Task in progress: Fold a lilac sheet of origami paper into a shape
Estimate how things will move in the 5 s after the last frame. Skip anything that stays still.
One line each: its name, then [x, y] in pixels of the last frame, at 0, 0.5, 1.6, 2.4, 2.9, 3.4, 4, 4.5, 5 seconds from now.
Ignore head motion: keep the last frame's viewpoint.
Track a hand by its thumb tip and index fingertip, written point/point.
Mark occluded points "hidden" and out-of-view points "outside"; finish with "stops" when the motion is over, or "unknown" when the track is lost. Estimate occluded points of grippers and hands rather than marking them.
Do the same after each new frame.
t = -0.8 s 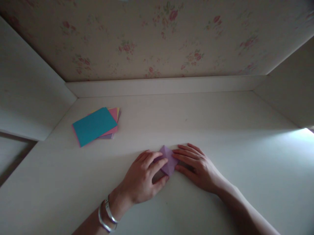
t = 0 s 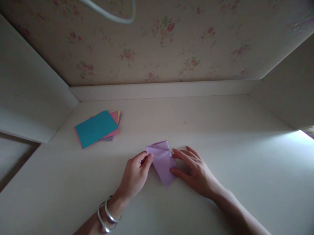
lilac origami paper: [163, 162] [163, 158] [166, 165] [166, 162] [162, 157] stops
left hand: [153, 155]/[150, 166] [155, 155]/[153, 163] [149, 157]/[149, 146] [165, 175]/[168, 171] [162, 166]/[163, 170] [161, 165]/[163, 167] [162, 175]/[165, 169] [163, 176]/[165, 169] [159, 169]/[166, 162]
right hand: [173, 169]/[171, 151] [177, 162]/[175, 152] [179, 161]/[175, 160] [178, 174]/[171, 174] [172, 160]/[173, 163] [172, 156]/[175, 161] [172, 156]/[174, 158] [178, 157]/[183, 146] [186, 151]/[186, 146]

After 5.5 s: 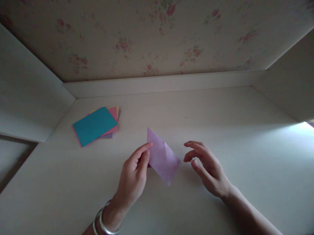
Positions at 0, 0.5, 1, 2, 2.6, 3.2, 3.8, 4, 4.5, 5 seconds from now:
lilac origami paper: [164, 158] [168, 161] [168, 161] [167, 156] [170, 156] [171, 153] [170, 153] [168, 154] [167, 153] [172, 161]
left hand: [150, 152]/[152, 147] [157, 159]/[161, 154] [160, 158]/[161, 155] [162, 165]/[165, 163] [163, 163]/[165, 167] [168, 164]/[168, 163] [166, 160]/[158, 150] [170, 162]/[169, 160] [169, 160]/[169, 165] [169, 163]/[169, 166]
right hand: [192, 160]/[187, 147] [179, 168]/[175, 156] [178, 173]/[172, 169] [174, 155]/[178, 163] [177, 162]/[176, 159] [179, 154]/[183, 150] [181, 155]/[180, 146] [179, 157]/[177, 147] [169, 161]/[168, 170] [195, 143]/[187, 149]

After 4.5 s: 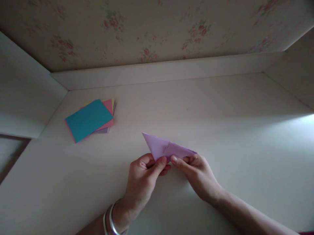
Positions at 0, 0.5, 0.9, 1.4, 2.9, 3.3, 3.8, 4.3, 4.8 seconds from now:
lilac origami paper: [166, 149] [171, 158] [176, 162] [178, 164] [175, 160] [172, 161] [169, 151] [169, 149] [167, 154]
left hand: [167, 158]/[168, 162] [167, 161]/[168, 163] [169, 162]/[171, 166] [164, 158]/[166, 156] [162, 154]/[164, 158] [163, 159]/[161, 158] [159, 160]/[154, 149] [159, 152]/[158, 147] [158, 153]/[150, 147]
right hand: [168, 158]/[166, 167] [198, 139]/[188, 145] [185, 158]/[175, 157] [188, 156]/[175, 152] [187, 159]/[178, 148] [181, 156]/[179, 156] [186, 157]/[181, 157] [181, 155]/[181, 149] [177, 158]/[170, 153]

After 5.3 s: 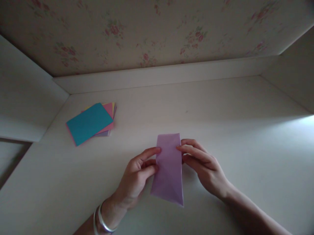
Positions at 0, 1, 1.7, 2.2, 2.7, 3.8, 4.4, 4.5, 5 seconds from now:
lilac origami paper: [169, 169] [166, 159] [163, 154] [164, 153] [163, 152] [161, 160] [166, 160] stops
left hand: [162, 168]/[162, 151] [152, 157]/[148, 140] [167, 168]/[168, 170] [161, 164]/[166, 164] [167, 169]/[171, 165] [150, 152]/[148, 144] [160, 162]/[162, 156] [164, 170]/[165, 162] [162, 169]/[164, 168]
right hand: [184, 158]/[176, 152] [190, 168]/[173, 163] [176, 158]/[180, 163] [174, 152]/[178, 155] [177, 155]/[174, 147] [194, 151]/[188, 142] [178, 176]/[173, 175] [177, 174]/[175, 176] [174, 157]/[176, 161]

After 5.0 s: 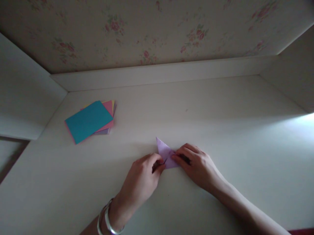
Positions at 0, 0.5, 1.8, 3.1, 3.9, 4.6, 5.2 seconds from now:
lilac origami paper: [168, 157] [169, 156] [171, 159] [173, 163] [171, 164] [168, 150] [173, 154]
left hand: [162, 166]/[164, 166] [163, 164]/[154, 141] [169, 164]/[170, 171] [165, 156]/[168, 158] [164, 154]/[168, 156] [160, 155]/[155, 148] [158, 152]/[156, 147]
right hand: [174, 155]/[176, 159] [178, 157]/[178, 157] [185, 167]/[178, 164] [185, 166]/[181, 161] [181, 166]/[176, 164] [178, 159]/[175, 145] [179, 153]/[178, 163]

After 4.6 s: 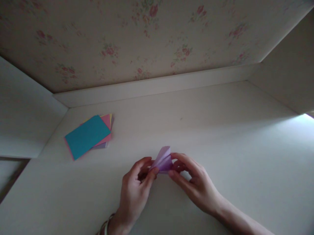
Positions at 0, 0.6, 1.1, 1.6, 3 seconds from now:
lilac origami paper: [163, 162] [168, 166] [169, 183] [166, 181] [166, 167]
left hand: [155, 168]/[151, 160] [153, 165]/[152, 159] [157, 178]/[165, 174] [162, 180]/[166, 174] [161, 177]/[168, 168]
right hand: [173, 171]/[170, 156] [174, 165]/[174, 176] [172, 171]/[169, 169] [171, 179]/[174, 160] [180, 165]/[172, 156]

